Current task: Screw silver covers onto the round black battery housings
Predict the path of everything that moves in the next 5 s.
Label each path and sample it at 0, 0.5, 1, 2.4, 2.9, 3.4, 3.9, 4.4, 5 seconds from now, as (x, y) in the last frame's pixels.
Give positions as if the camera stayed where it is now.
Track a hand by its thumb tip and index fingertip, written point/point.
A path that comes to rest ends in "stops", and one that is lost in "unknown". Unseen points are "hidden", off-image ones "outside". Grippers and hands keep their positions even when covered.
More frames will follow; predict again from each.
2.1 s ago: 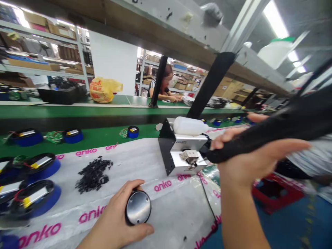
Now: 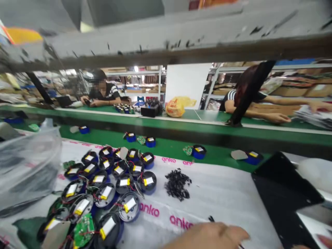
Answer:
round blue housing with glossy cover: hidden (120, 130) (128, 141) stops
round black and blue battery housing: (131, 137) (131, 137) (132, 136) outside outside outside outside outside (227, 240)
white plastic glue bottle: (317, 173) (317, 173) (317, 173) outside outside outside outside stops
green circuit board with silver back: hidden hidden hidden hidden hidden (201, 234) (216, 223) (237, 238) (238, 221)
left hand: outside/(247, 237) (127, 124)/(124, 120) (137, 134)/(136, 130) outside outside outside/(217, 219) (214, 205)/(213, 194) (194, 184)/(199, 187) (222, 210)/(217, 208)

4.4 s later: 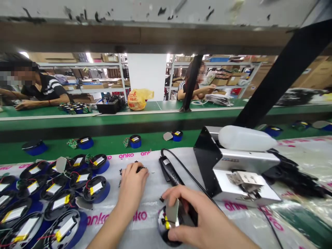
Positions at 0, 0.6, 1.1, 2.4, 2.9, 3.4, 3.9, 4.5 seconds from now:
round black and blue battery housing: (170, 225) (170, 214) (172, 213) (166, 215) (167, 218) (170, 212) (175, 213) (176, 213)
green circuit board with silver back: (172, 210) (173, 195) (172, 190) (163, 201) (162, 203) (176, 204) (182, 203) (186, 218)
left hand: (147, 173)/(152, 174) (162, 191)/(161, 189) (162, 196)/(161, 193) (156, 184)/(153, 200) (157, 185)/(156, 201) outside/(173, 187) (176, 232)/(176, 197) (175, 202)/(175, 193)
right hand: (175, 237)/(170, 211) (172, 201)/(168, 191) (172, 200)/(170, 188) (170, 212)/(165, 201) (168, 217)/(166, 205) (177, 211)/(164, 191) (180, 212)/(177, 192) (184, 229)/(180, 204)

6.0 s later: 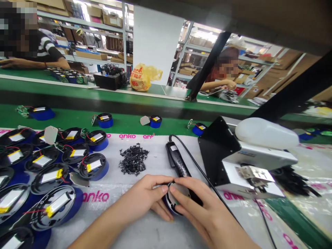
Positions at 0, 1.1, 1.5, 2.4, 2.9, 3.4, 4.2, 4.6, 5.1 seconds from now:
round black and blue battery housing: (176, 199) (178, 200) (178, 198) (185, 205) (184, 205) (183, 204) (181, 204) (181, 205) (182, 207)
glossy round black cover: hidden hidden hidden hidden (288, 165) outside (210, 217) (206, 216) (206, 221)
green circuit board with silver back: (179, 194) (180, 199) (178, 198) (187, 201) (186, 202) (185, 202) (183, 203) (183, 203) (184, 206)
left hand: (179, 187)/(184, 185) (178, 187)/(183, 183) (179, 189)/(183, 184) (197, 200)/(181, 188) unknown
right hand: (184, 204)/(170, 191) (182, 204)/(176, 195) (188, 206)/(176, 196) (188, 215)/(178, 197) (284, 162)/(289, 155) outside (196, 230)/(204, 194) (196, 226)/(202, 188) (197, 224)/(203, 192)

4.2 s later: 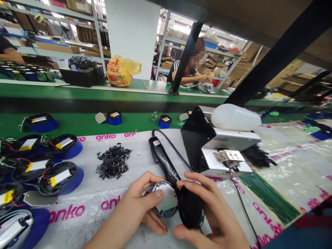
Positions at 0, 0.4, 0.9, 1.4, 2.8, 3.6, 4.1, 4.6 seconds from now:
round black and blue battery housing: (164, 199) (164, 200) (165, 202) (154, 203) (158, 205) (157, 204) (156, 203) (169, 214)
glossy round black cover: (191, 207) (187, 206) (188, 211) (167, 203) (167, 204) (167, 204) (165, 202) (171, 211)
left hand: (167, 189)/(165, 186) (168, 191)/(166, 186) (169, 195)/(167, 187) (156, 200)/(165, 189) (172, 211)/(170, 183) (166, 238)/(172, 187) (163, 221)/(171, 188) (180, 205)/(170, 193)
right hand: (178, 222)/(184, 185) (178, 218)/(182, 180) (180, 215)/(183, 183) (166, 216)/(159, 184) (170, 203)/(158, 183) (173, 212)/(161, 187) (168, 213)/(159, 189) (169, 175)/(169, 164)

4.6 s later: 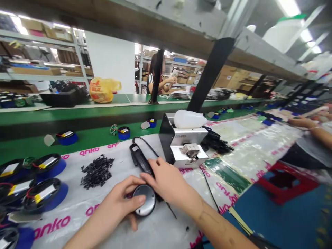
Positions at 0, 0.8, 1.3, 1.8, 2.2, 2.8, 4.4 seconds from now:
black electric screwdriver: (145, 168) (304, 121) (216, 122) (173, 136) (170, 127) (239, 112) (204, 124)
round black and blue battery housing: (143, 202) (159, 190) (158, 190) (157, 192) (157, 192) (158, 193) (152, 187)
glossy round black cover: (144, 200) (161, 190) (160, 190) (160, 192) (160, 192) (159, 192) (155, 186)
left hand: (148, 192)/(146, 187) (166, 184)/(166, 180) (166, 183)/(164, 181) (163, 185)/(165, 180) (163, 185)/(164, 180) (164, 190)/(167, 177) (161, 202)/(164, 179)
right hand: (145, 173)/(146, 165) outside/(264, 117) (252, 122)/(198, 118) (209, 135)/(169, 131) (177, 148)/(153, 143) (248, 125)/(201, 119) (194, 157)/(168, 142)

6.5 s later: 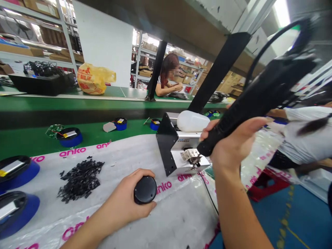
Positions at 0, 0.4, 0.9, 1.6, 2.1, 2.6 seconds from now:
black electric screwdriver: (254, 104) (272, 109) (266, 110) (213, 134) (200, 142) (202, 140)
left hand: (151, 203)/(156, 181) (151, 204)/(156, 181) (151, 203)/(157, 181) (152, 207)/(158, 182) (160, 218)/(159, 179) (161, 221)/(153, 200)
right hand: (269, 112)/(220, 123) (294, 120)/(223, 129) (294, 122)/(225, 119) (252, 149)/(178, 132) unknown

